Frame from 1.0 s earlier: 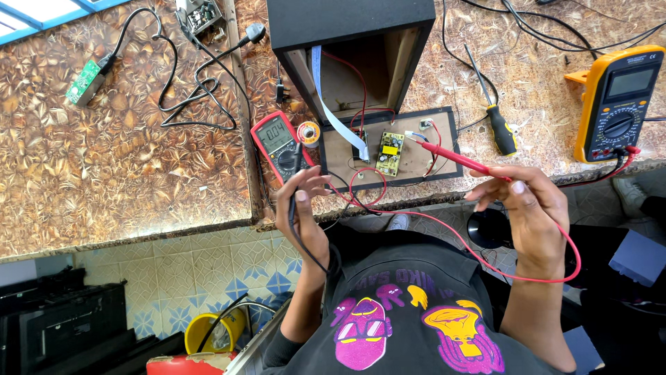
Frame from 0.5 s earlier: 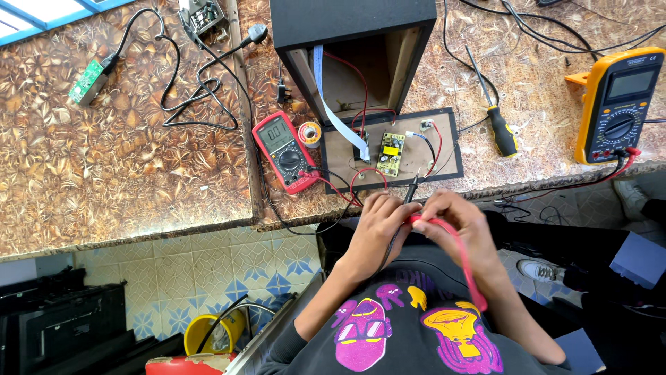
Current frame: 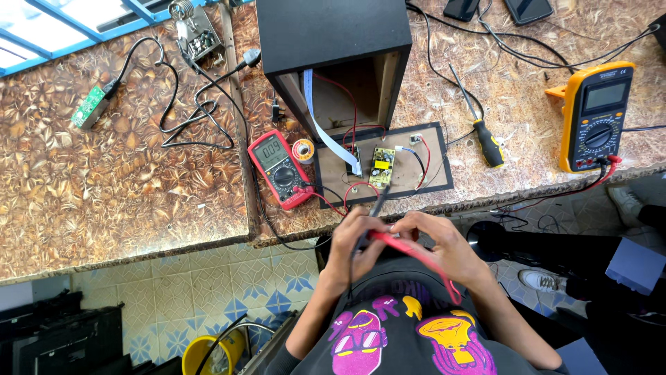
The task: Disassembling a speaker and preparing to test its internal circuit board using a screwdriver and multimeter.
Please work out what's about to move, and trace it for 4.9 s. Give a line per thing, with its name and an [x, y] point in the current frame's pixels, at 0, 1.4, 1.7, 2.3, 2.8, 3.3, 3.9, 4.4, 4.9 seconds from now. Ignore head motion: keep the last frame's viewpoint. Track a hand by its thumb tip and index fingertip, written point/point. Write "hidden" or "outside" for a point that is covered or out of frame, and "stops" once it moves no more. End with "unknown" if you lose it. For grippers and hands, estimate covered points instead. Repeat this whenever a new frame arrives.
red multimeter probe: [401, 246] [177, 167] stops
black multimeter probe: [377, 208] [172, 166] [169, 178] [171, 184] stops
white charger with cable: hidden outside outside [511, 46] [431, 195] [354, 248] [403, 212] [442, 223] [357, 242]
left hand: [389, 233]/[384, 230] [170, 191]/[150, 153] [167, 202]/[152, 173] [183, 221]/[176, 212] [450, 238]/[442, 178] [344, 281]/[358, 252] [386, 218]/[403, 220] [428, 247]/[438, 243] [324, 273]/[319, 259]
right hand: [396, 239]/[390, 231] [556, 78]/[550, 74] [543, 38]/[556, 32] [506, 70]/[518, 65] [422, 231]/[438, 194] [485, 169]/[487, 167] [550, 212]/[497, 203] [465, 234]/[449, 211] [627, 187]/[595, 177]

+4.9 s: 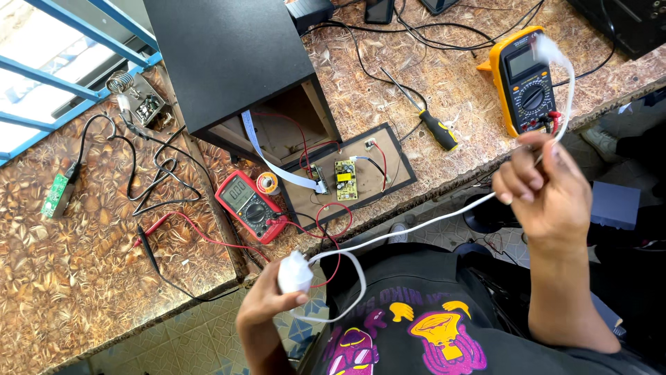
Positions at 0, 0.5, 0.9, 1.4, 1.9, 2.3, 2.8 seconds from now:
white charger with cable: [295, 274] [269, 288] [282, 276] [266, 263] [269, 242] [284, 224] [282, 242]
black smartphone: [438, 4] [438, 4] [426, 15] [414, 25] [403, 35] [391, 116] [320, 212]
left hand: [308, 298]/[304, 284] [284, 303]/[278, 298] [295, 295]/[297, 277] [299, 283]/[289, 257] [302, 250]/[307, 238] [326, 226]/[324, 215] [300, 228]/[304, 179]
right hand: [554, 144]/[524, 142] [575, 124]/[554, 118] [529, 114]/[522, 114] [494, 11]/[457, 24] [432, 32]/[447, 53] [434, 123]/[443, 141] [376, 201]/[359, 207]

